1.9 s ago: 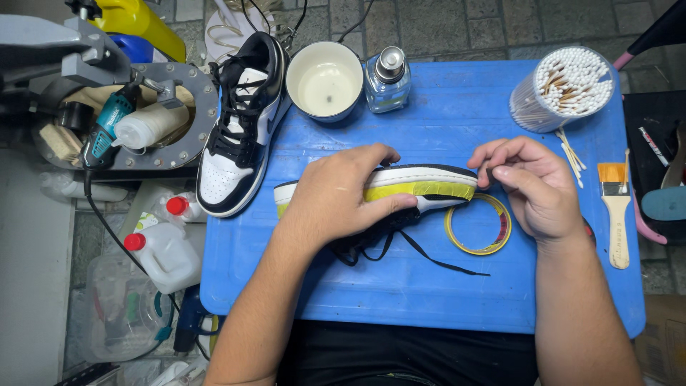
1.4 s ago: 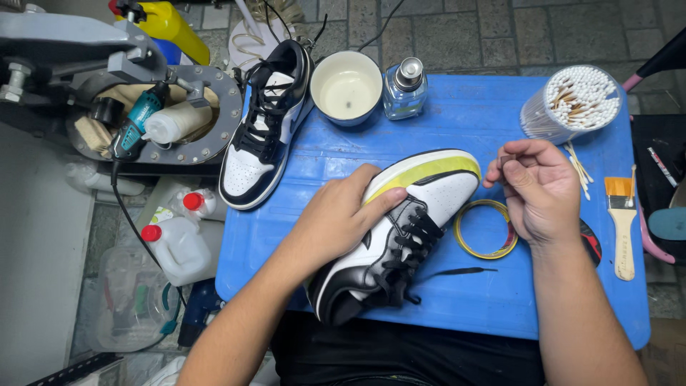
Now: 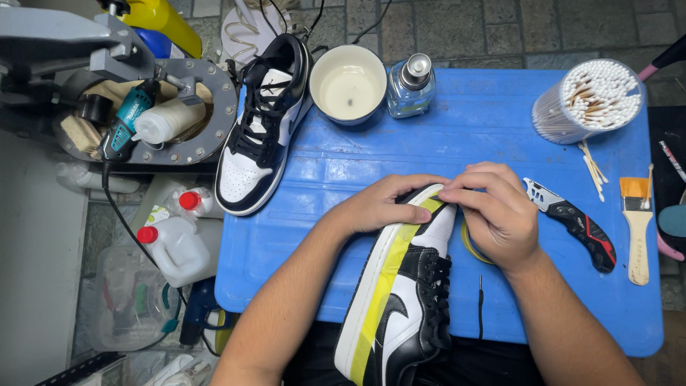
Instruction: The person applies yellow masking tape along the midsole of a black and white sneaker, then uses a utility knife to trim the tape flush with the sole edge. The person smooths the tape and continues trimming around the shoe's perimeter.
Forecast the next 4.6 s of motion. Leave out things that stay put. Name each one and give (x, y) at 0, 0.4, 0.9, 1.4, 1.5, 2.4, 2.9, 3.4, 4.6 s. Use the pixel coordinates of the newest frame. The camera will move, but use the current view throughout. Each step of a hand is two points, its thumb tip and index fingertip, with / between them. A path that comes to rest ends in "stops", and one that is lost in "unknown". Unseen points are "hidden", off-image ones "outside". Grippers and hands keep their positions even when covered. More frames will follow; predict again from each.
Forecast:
black and white sneaker with yellow tape: (399, 292) (397, 290) (398, 290) (397, 290) (397, 290) (395, 291) (388, 291) (401, 333) (397, 340)
loose utility knife blade: hidden hidden (445, 192) (445, 192) (445, 192) (451, 190) (473, 190) (455, 256) (429, 267)
left hand: (426, 220)/(452, 186) (427, 220)/(455, 186) (426, 220)/(453, 185) (426, 220)/(452, 184) (425, 220)/(453, 184) (423, 222)/(454, 185) (404, 226)/(449, 187) (401, 285)/(444, 235) (411, 293)/(444, 249)
right hand: (459, 198)/(448, 191) (456, 196)/(445, 194) (459, 196)/(446, 192) (461, 193)/(448, 190) (463, 193)/(449, 189) (462, 192)/(457, 190) (473, 190)/(477, 179) (456, 251)/(462, 245) (448, 263)/(438, 259)

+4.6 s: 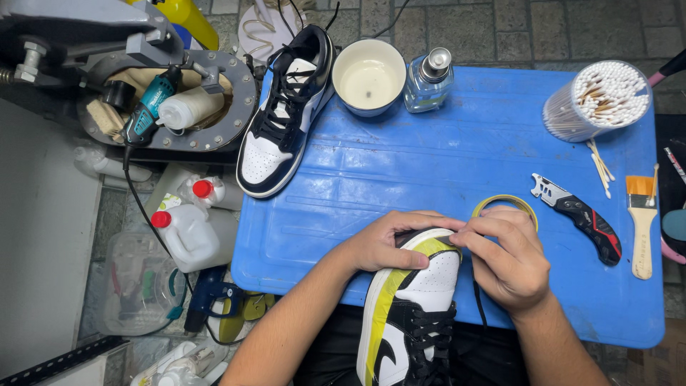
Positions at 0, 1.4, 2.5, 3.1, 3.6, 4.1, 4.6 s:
black and white sneaker with yellow tape: (413, 313) (411, 314) (402, 308) (407, 276) stops
loose utility knife blade: (448, 241) (443, 237) (457, 214) (480, 184) stops
left hand: (428, 267)/(461, 228) (433, 260)/(458, 217) (446, 261)/(451, 229) (475, 223)/(463, 191) (475, 215)/(466, 188) (478, 219)/(472, 188) (479, 220)/(470, 189)
right hand: (466, 239)/(458, 233) (450, 236)/(449, 227) (464, 210)/(452, 207) (491, 177)/(479, 173) stops

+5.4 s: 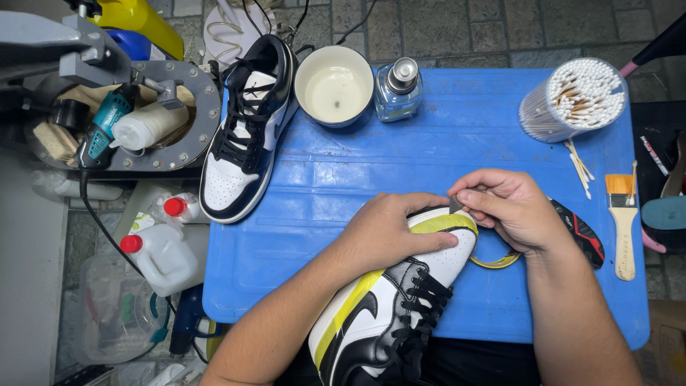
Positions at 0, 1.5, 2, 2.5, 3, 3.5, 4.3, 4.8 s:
black and white sneaker with yellow tape: (389, 298) (381, 287) (374, 278) (372, 274) (370, 277) (370, 274) (370, 206) (422, 192)
loose utility knife blade: (457, 203) (453, 167) (465, 158) (453, 166) (452, 166) (464, 159) (506, 198) (544, 162)
left hand: (454, 244)/(448, 207) (442, 210)/(424, 184) (421, 192)/(406, 188) (331, 255)/(326, 253) (337, 283)/(339, 236) (430, 211)/(424, 180) (277, 207)/(263, 175) (354, 234)/(333, 188)
right hand: (466, 195)/(454, 192) (462, 169)/(461, 158) (472, 163)/(474, 153) (457, 175)/(464, 160) (455, 174)/(461, 164) (467, 167)/(475, 159) (500, 207)/(503, 206) (535, 170)/(544, 171)

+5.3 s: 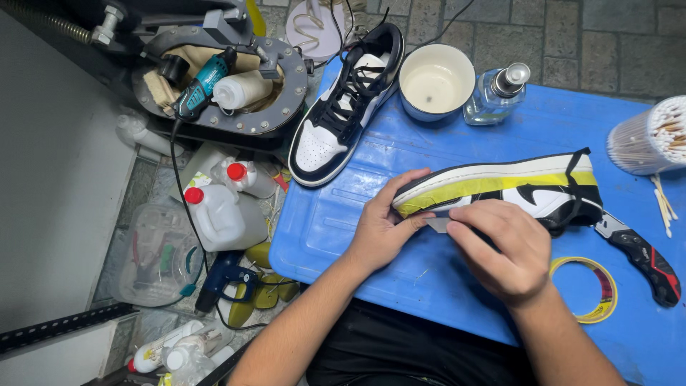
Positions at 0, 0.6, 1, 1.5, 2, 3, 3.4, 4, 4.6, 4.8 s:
loose utility knife blade: (439, 224) (427, 207) (431, 207) (439, 204) (446, 203) (465, 201) (477, 199) (479, 191) (462, 193) (463, 192)
left hand: (434, 219)/(427, 170) (432, 220)/(427, 173) (432, 219)/(429, 176) (431, 218)/(429, 176) (430, 218)/(429, 178) (430, 219)/(431, 180) (430, 221)/(432, 181) (443, 190)/(439, 158) (437, 194)/(435, 163) (437, 194)/(435, 163)
right hand: (457, 227)/(460, 219) (442, 226)/(434, 207) (446, 223)/(441, 205) (456, 218)/(451, 201) (465, 214)/(458, 198) (486, 209)/(479, 195) (497, 207)/(491, 196) (488, 205)/(488, 192) (471, 215)/(469, 197) (473, 214)/(470, 196)

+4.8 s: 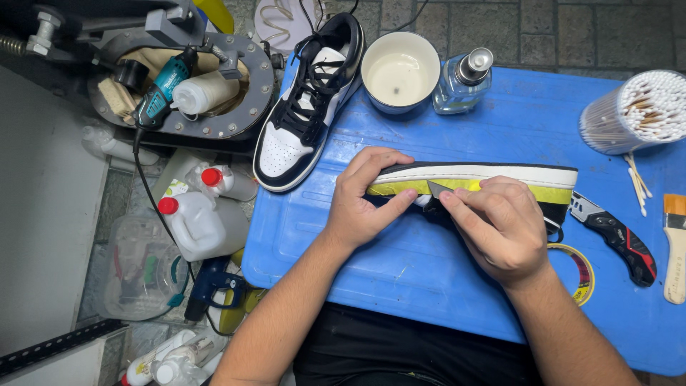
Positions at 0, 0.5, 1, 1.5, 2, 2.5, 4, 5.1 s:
loose utility knife blade: (438, 190) (442, 190) (452, 190) (453, 193) (486, 205) (452, 206) (463, 210) (473, 208)
left hand: (413, 194)/(408, 161) (411, 193)/(407, 163) (410, 194)/(405, 164) (409, 196)/(404, 166) (406, 196)/(410, 166) (436, 204)/(426, 176) (446, 209)/(425, 179) (446, 209)/(425, 178)
right hand: (450, 212)/(444, 194) (456, 210)/(451, 193) (462, 207)/(461, 192) (464, 212)/(461, 196) (493, 209)/(496, 204) (459, 226)/(458, 213) (469, 233)/(471, 217) (476, 231)/(478, 214)

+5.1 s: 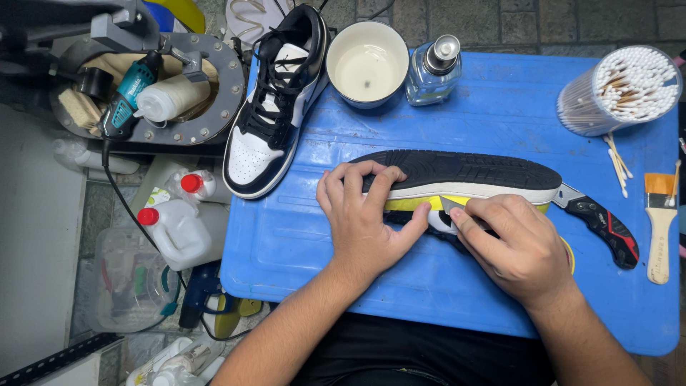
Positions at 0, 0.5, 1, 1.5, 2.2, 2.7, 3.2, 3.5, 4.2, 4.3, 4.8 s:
loose utility knife blade: (450, 206) (465, 205) (477, 199) (476, 199) (457, 199) (490, 197) (508, 197) (517, 197) (538, 198) (538, 198) (545, 198)
left hand: (424, 208)/(400, 178) (424, 209)/(400, 179) (432, 202)/(422, 169) (437, 187)/(448, 161) (430, 195)/(443, 163) (440, 187)/(445, 157) (442, 184)/(448, 155) stops
right hand: (455, 229)/(455, 212) (469, 226)/(470, 212) (486, 219)/(485, 203) (484, 217)/(484, 202) (463, 225)/(463, 202) (493, 225)/(497, 202) (513, 220)/(517, 200) (526, 219)/(532, 198) (539, 218)/(550, 201) (541, 218)/(552, 202) (543, 210)/(558, 203)

